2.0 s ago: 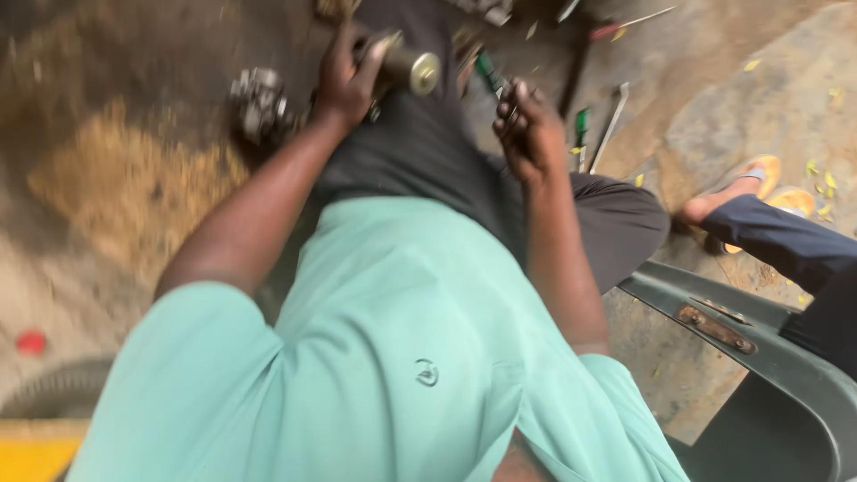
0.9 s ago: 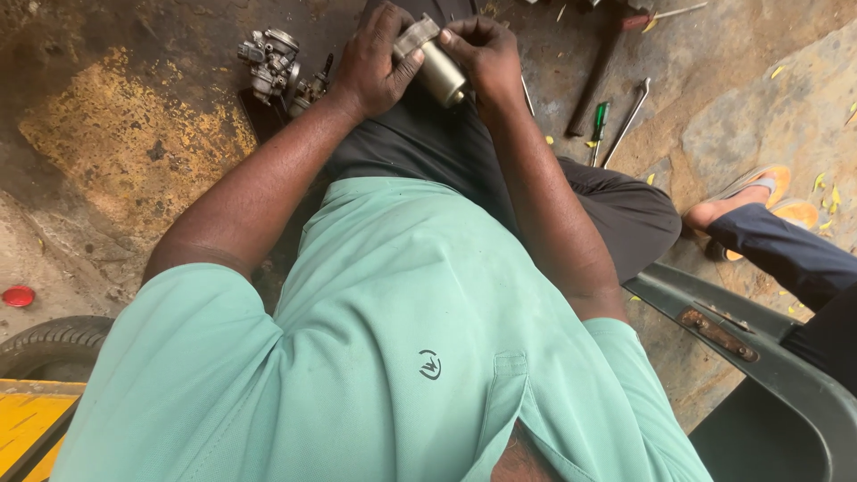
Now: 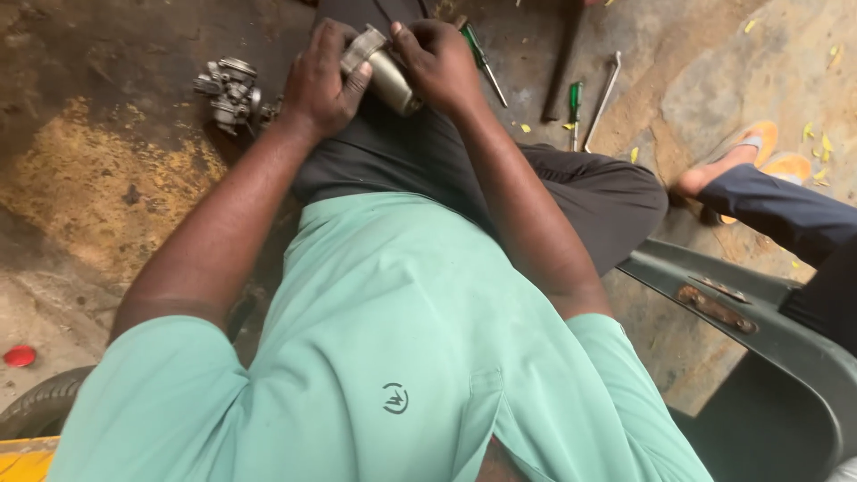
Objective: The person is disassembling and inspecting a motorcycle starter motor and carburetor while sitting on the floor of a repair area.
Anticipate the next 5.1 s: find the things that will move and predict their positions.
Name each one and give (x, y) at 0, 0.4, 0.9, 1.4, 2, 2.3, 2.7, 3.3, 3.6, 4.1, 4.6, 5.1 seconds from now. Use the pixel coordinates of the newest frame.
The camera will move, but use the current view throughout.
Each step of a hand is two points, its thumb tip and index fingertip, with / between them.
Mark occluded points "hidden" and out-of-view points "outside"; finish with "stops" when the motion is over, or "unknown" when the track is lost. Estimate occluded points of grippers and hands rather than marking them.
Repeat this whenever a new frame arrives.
left hand: (372, 67)/(356, 42) (365, 66)/(351, 41) (385, 61)/(369, 34) (386, 61)/(371, 36) (383, 64)/(368, 29) (381, 61)/(363, 22) (381, 60)/(367, 36) (386, 67)/(375, 36) (390, 64)/(374, 36) (395, 66)/(370, 26) (392, 23)/(379, 27) (384, 18)/(385, 32)
right hand: (396, 36)/(402, 48) (387, 40)/(401, 43) (409, 32)/(415, 43) (406, 34)/(417, 47) (407, 36)/(416, 42) (406, 36)/(415, 40) (403, 40)/(415, 44) (406, 43)/(415, 43) (406, 44)/(420, 42) (409, 43)/(416, 47) (417, 63)/(415, 50) (394, 71)/(391, 64)

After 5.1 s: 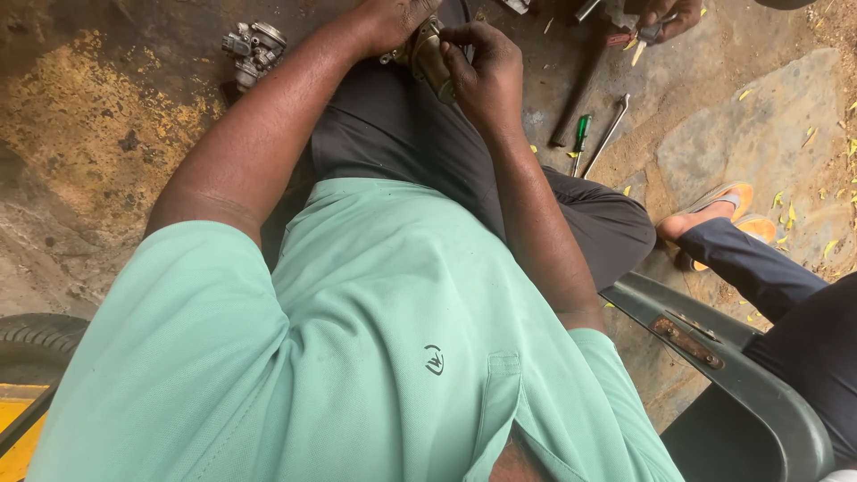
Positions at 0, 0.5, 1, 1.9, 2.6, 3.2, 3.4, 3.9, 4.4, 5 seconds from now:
cylindrical metal starter motor: (427, 56) (427, 45) (434, 21) (425, 29) (421, 25) (414, 34) stops
left hand: outside/(434, 11) outside outside outside/(436, 1) outside/(433, 3) outside/(433, 7) outside/(432, 8) outside/(433, 3) stops
right hand: (447, 45)/(445, 37) (434, 42)/(440, 34) (447, 22)/(464, 23) (440, 35)/(462, 12) (444, 38)/(459, 12) (444, 36)/(457, 19) (444, 37)/(462, 10) (443, 37)/(462, 12) (447, 39)/outside (448, 34)/outside

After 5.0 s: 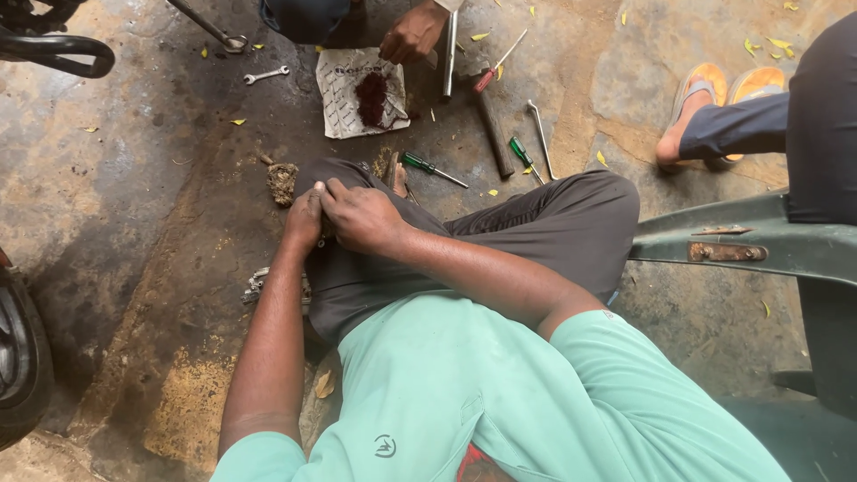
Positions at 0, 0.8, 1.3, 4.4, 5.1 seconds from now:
cylindrical metal starter motor: (325, 228) (324, 229) (326, 226) (351, 212) (353, 213)
right hand: (334, 218)/(329, 190) (331, 217)/(326, 188) (327, 209)/(326, 185) (357, 233)/(356, 227) (350, 233)/(359, 225)

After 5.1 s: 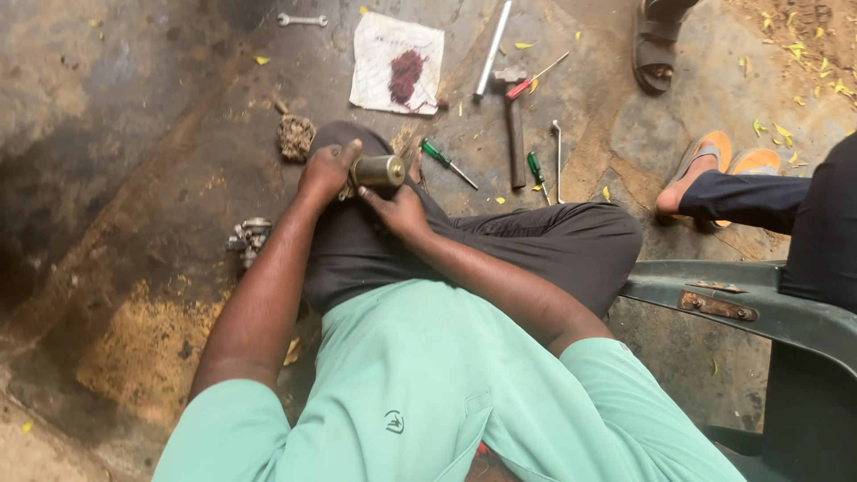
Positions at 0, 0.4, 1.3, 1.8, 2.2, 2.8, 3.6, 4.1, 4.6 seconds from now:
cylindrical metal starter motor: (371, 171) (371, 173) (367, 176) (369, 175) (370, 172) (369, 178) (371, 203) (372, 199) (375, 183)
long green-handled socket screwdriver: (449, 163) (449, 163) (449, 163) (449, 163) (449, 163) (449, 163) (449, 163) (445, 171) (518, 143)
left hand: (358, 142)/(350, 159) (356, 143)/(352, 161) (355, 146)/(351, 163) (357, 146)/(354, 161) (359, 144)/(355, 158) (356, 149)/(352, 163) (357, 172)/(351, 191) (361, 165)/(353, 184) (364, 153)/(360, 171)
right hand: (365, 191)/(374, 186) (368, 193)/(370, 203) (365, 197)/(371, 190) (365, 199)/(372, 184) (367, 195)/(374, 185) (377, 205)/(376, 203) (485, 198)/(490, 194) (444, 186)/(443, 181) (497, 153)/(503, 152)

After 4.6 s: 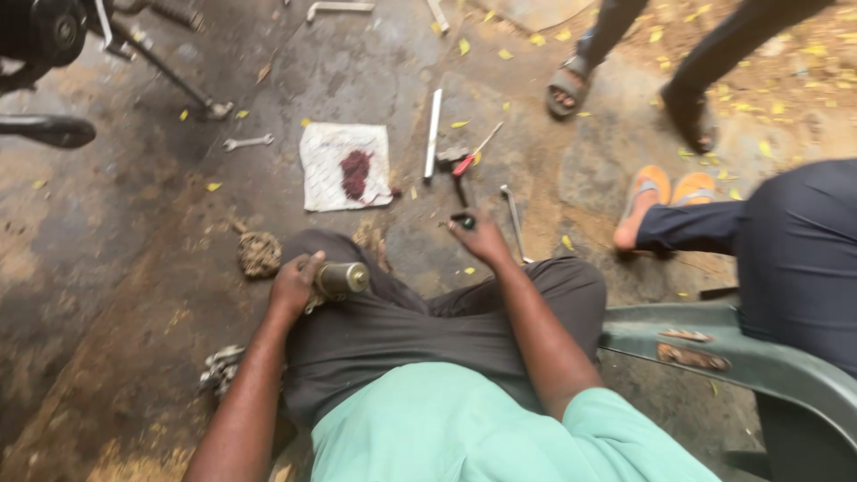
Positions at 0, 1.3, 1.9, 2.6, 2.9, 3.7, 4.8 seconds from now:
long green-handled socket screwdriver: (461, 221) (388, 357) (379, 346) (334, 364) (330, 365) (318, 380) (320, 371)
left hand: (320, 254)/(320, 269) (326, 252)/(319, 265) (321, 251)/(306, 253) (320, 252)/(312, 263) (320, 250)/(313, 260) (329, 254)/(310, 252) (319, 262)/(295, 249)
right hand: (449, 223)/(454, 221) (394, 304)/(395, 293) (389, 302)/(390, 292) (389, 303)/(388, 294) (390, 302)/(390, 293) (391, 307)/(387, 302) (388, 309)/(382, 305)

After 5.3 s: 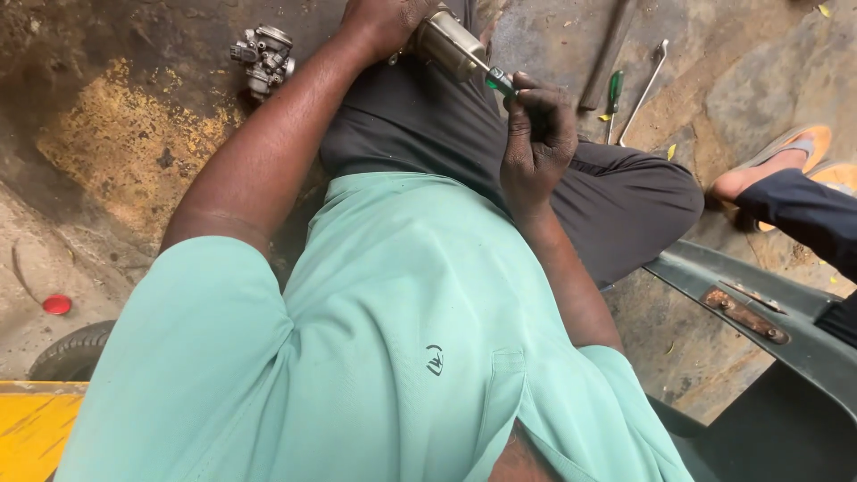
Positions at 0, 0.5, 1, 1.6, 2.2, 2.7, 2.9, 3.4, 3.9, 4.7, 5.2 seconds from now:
cylindrical metal starter motor: (443, 42) (444, 39) (443, 26) (442, 32) (442, 11) (443, 19) (441, 28) (431, 18) (429, 25) (428, 13) (413, 33)
long green-handled socket screwdriver: (483, 68) (479, 71) (509, 58) (504, 65) (509, 71) (472, 87) (476, 90) (448, 97) (438, 99) (442, 83) (456, 108)
left hand: outside/(419, 1) outside outside outside outside outside (441, 1)/outside outside outside outside (393, 55)/outside
right hand: (517, 103)/(520, 95) (508, 99)/(515, 87) (527, 92)/(554, 81) (506, 109)/(551, 83) (509, 106)/(537, 92) (478, 104)/(476, 106) (472, 119)/(482, 96) (456, 100)/(441, 102) (439, 107)/(434, 103) (445, 92)/(443, 76) (460, 130)/(468, 107)

